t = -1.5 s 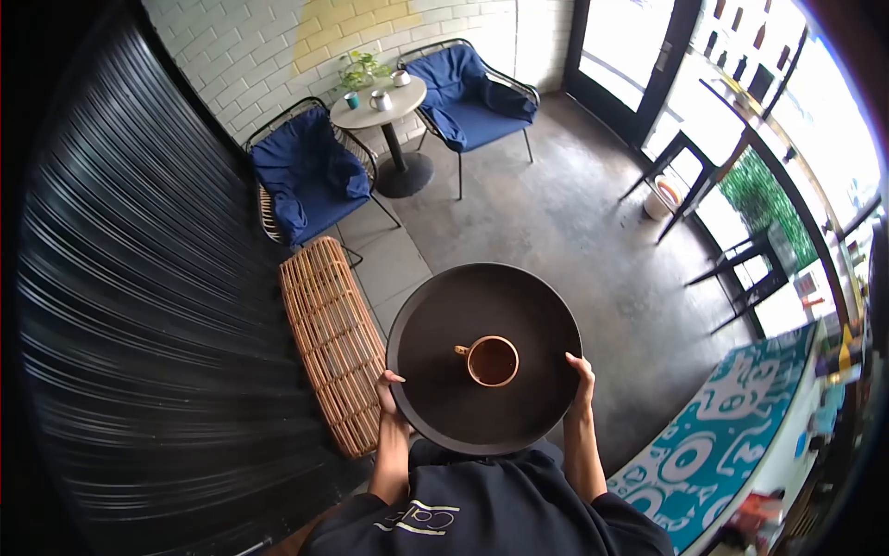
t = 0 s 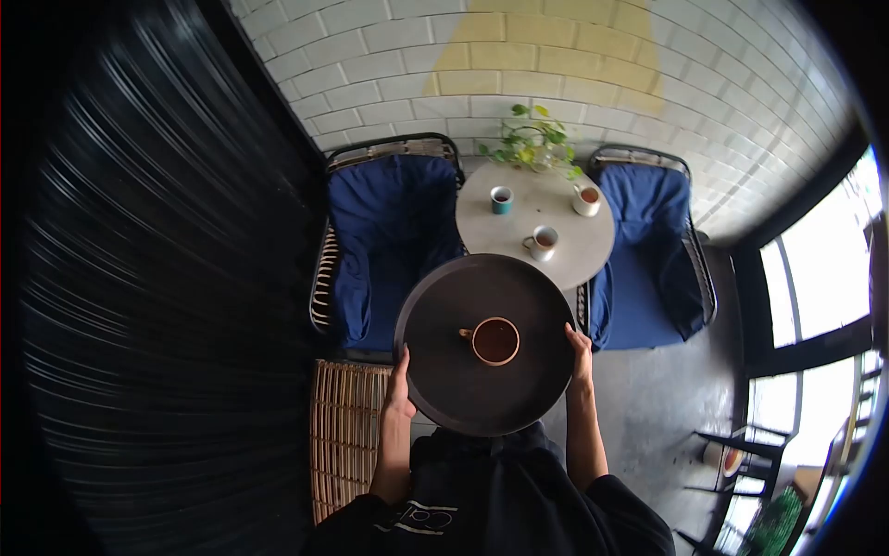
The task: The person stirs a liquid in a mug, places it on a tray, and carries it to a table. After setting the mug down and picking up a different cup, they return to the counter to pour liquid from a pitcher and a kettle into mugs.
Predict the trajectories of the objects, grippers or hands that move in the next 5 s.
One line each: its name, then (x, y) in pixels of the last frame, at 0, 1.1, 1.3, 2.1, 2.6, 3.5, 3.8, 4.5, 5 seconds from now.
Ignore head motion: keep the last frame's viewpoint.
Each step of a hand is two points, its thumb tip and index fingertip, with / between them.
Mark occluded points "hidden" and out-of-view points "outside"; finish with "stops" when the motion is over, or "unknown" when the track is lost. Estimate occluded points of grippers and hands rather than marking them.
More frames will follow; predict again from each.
round dark brown tray: (486, 345) (462, 269) (465, 265) (471, 261) (471, 263) (477, 266) (472, 273) (462, 286) (473, 274)
brown mug with handle: (495, 341) (464, 268) (467, 264) (472, 259) (472, 261) (483, 229) (493, 181) (500, 206) (502, 207)
teal cup with white interior: (501, 200) (500, 207) (515, 208) (566, 224) (566, 211) stops
left hand: (403, 346)/(420, 344) (411, 298)/(420, 303) (413, 291)/(423, 295) (420, 282)/(430, 286) (420, 285)/(429, 288) (425, 289)/(436, 294) unknown
right hand: (567, 323)/(560, 327) (495, 215)/(494, 191) (510, 215)/(510, 193) (562, 232)/(566, 211) (555, 206)/(563, 181) (490, 246)/(474, 212) (496, 199)/(489, 166) (495, 222)/(498, 193) (554, 226)/(556, 199)

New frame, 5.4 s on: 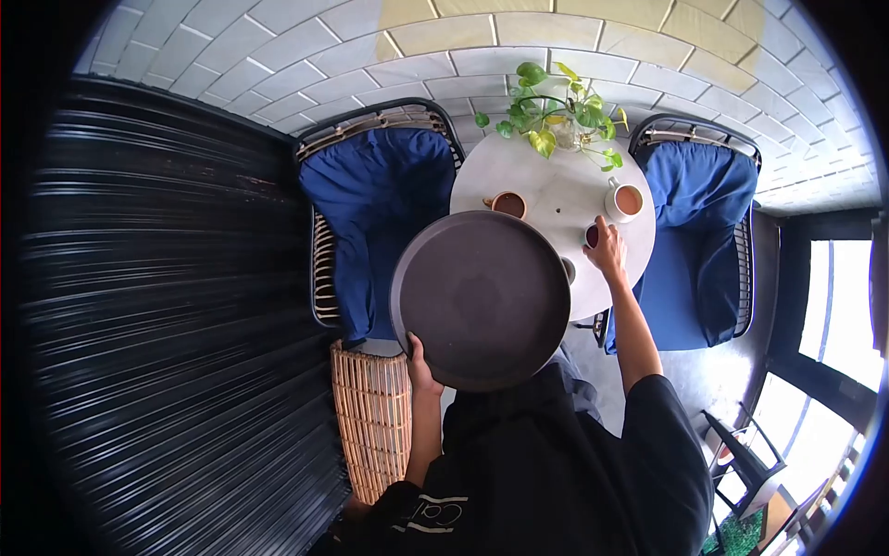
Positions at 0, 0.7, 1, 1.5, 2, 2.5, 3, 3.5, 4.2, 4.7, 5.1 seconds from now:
round dark brown tray: (481, 300) (517, 344) (567, 407) (619, 486) (646, 535) (667, 541) (717, 513) (722, 491) (694, 482) (690, 489) (688, 491)
teal cup with white interior: (593, 236) (588, 408) (575, 465) (628, 547) outside outside outside (731, 510) (721, 469) (722, 466) (735, 468)
left hand: (411, 331)/(427, 320) (438, 336)/(449, 331) (504, 376)/(509, 368) (599, 458)/(604, 449) (656, 514)/(652, 508) (694, 522)/(683, 509) (730, 497)/(723, 491) (713, 501)/(707, 490) (677, 492)/(672, 486) (675, 493)/(668, 489) (672, 496)/(663, 492)
right hand: (586, 246)/(598, 216) (580, 393)/(609, 364) (565, 447)/(599, 429) (618, 520)/(642, 524) outside outside (716, 551)/(719, 554) (727, 500)/(729, 501) (723, 460)/(724, 463) (721, 458)/(723, 461) (728, 467)/(738, 469)

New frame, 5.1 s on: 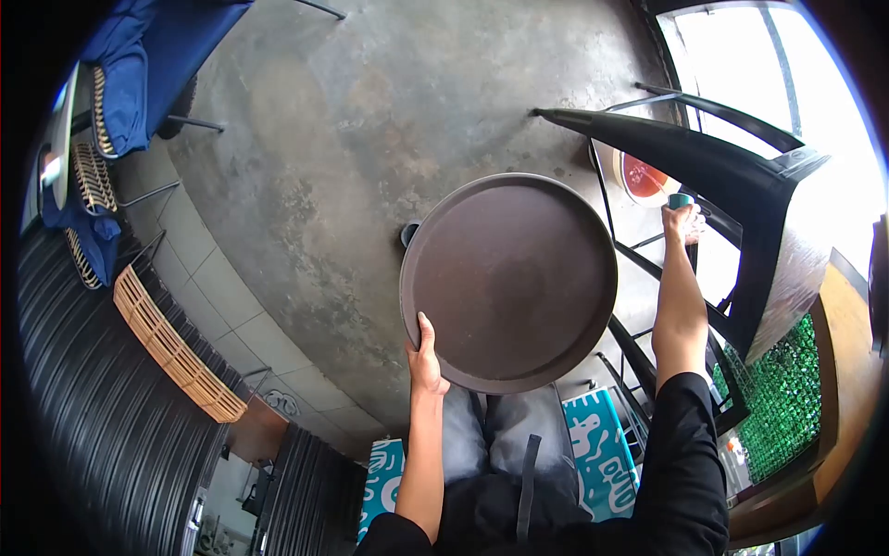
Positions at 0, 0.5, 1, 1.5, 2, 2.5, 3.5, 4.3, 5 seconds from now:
round dark brown tray: (508, 284) (477, 306) (312, 444) (302, 518) (328, 533) (319, 540) (342, 545) (390, 548) (438, 554)
teal cup with white interior: (681, 204) (687, 219) (308, 487) (301, 536) (325, 526) (315, 536) (340, 544) (387, 547) (439, 552)
left hand: (423, 312)/(425, 301) (385, 349)/(397, 330) (299, 468)/(313, 426) (348, 527)/(344, 504) (367, 541)/(362, 527) (350, 542)/(346, 531) (362, 551)/(360, 546) (403, 552)/(402, 548) (441, 555)/(441, 551)
right hand: (663, 204)/(692, 206) (673, 203)/(698, 197) (322, 498)/(280, 468) (319, 537)/(293, 535) outside (290, 538)/(284, 530) (321, 540)/(320, 538) (373, 545)/(374, 544) (437, 551)/(440, 550)

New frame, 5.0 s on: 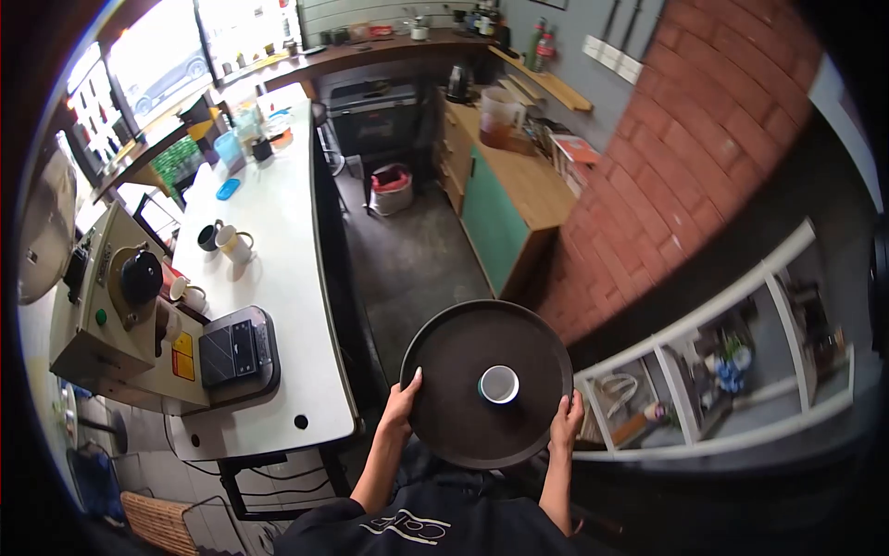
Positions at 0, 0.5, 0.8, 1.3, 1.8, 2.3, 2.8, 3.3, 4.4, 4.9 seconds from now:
round dark brown tray: (486, 384) (470, 254) (477, 215) (505, 188) (521, 184) (527, 184) (525, 183) (525, 183) hidden hidden
teal cup with white interior: (499, 385) (480, 265) (486, 228) (511, 200) (525, 199) (532, 190) (524, 180) (391, 140) (265, 227) (252, 214)
left hand: (419, 366)/(430, 373) (415, 242)/(421, 248) (430, 201)/(431, 205) (467, 175)/(470, 179) (485, 172)/(479, 184) (493, 173)/(484, 189) (476, 171)/(468, 182) (399, 128)/(385, 125) (268, 205)/(247, 220) (258, 193)/(232, 203)
right hand: (564, 393)/(569, 383) (534, 273)/(538, 272) (533, 242)/(540, 243) (548, 214)/(553, 215) (556, 208)/(566, 203) (523, 180)/(539, 176) (513, 168)/(526, 168) (386, 137)/(390, 129) (268, 216)/(252, 214) (266, 209)/(252, 205)

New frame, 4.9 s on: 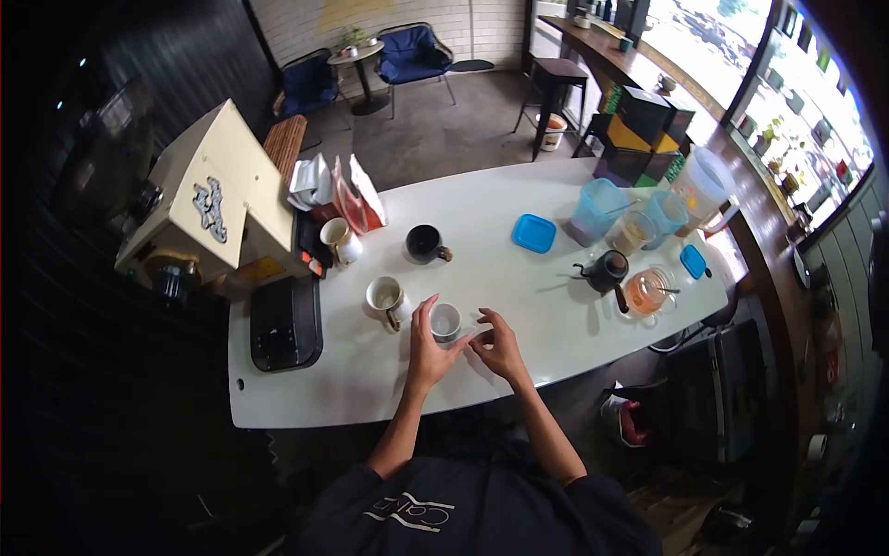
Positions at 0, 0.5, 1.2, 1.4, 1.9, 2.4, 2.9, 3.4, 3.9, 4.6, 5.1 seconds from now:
left hand: (468, 332)/(437, 294) (640, 388)/(642, 374) (750, 422)/(749, 422) (773, 415)/(772, 417) (800, 404)/(799, 405) (796, 413)/(795, 414) (793, 417)/(792, 417) (785, 416)/(784, 415) (781, 407)/(780, 408) (792, 377)/(793, 377) (794, 369)/(795, 370)
right hand: (473, 335)/(479, 309) (641, 385)/(643, 379) (748, 442)/(747, 439) (787, 456)/(789, 453) (797, 504)/(798, 516) (802, 493)/(801, 507) (801, 498)/(801, 508) (816, 481)/(815, 485) (822, 451)/(818, 457) (799, 396)/(799, 397) (800, 371)/(806, 371)

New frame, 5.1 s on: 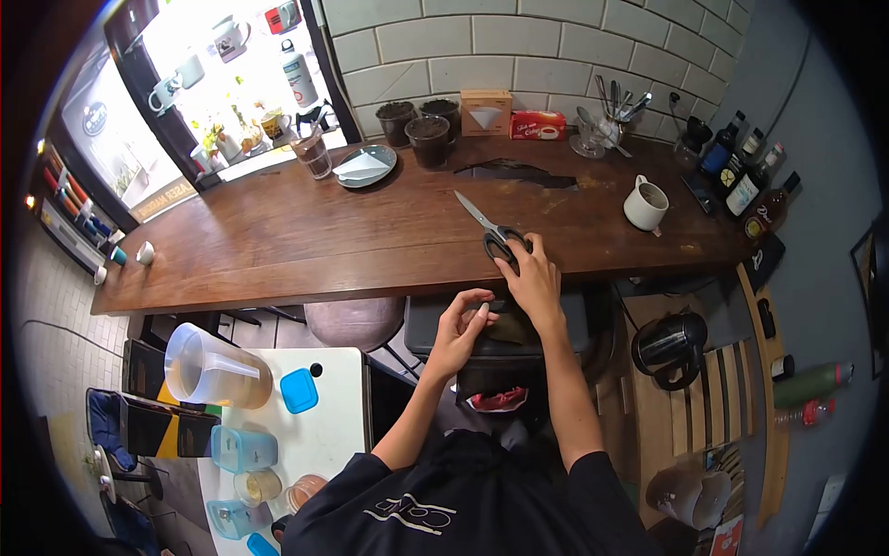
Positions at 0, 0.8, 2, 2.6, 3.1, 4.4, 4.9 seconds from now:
black-handled scissors: (495, 232) (535, 240) (542, 236) (545, 243) (545, 243) hidden hidden
left hand: (485, 305)/(489, 290) (522, 319)/(526, 306) (472, 369)/(476, 355) (480, 458)/(478, 445) outside/(417, 546) outside outside
right hand: (501, 258)/(510, 239) (534, 266)/(554, 257) (535, 268)/(546, 256) (479, 414)/(481, 412) (422, 534)/(427, 530) (306, 539)/(272, 538) (315, 548)/(277, 542)

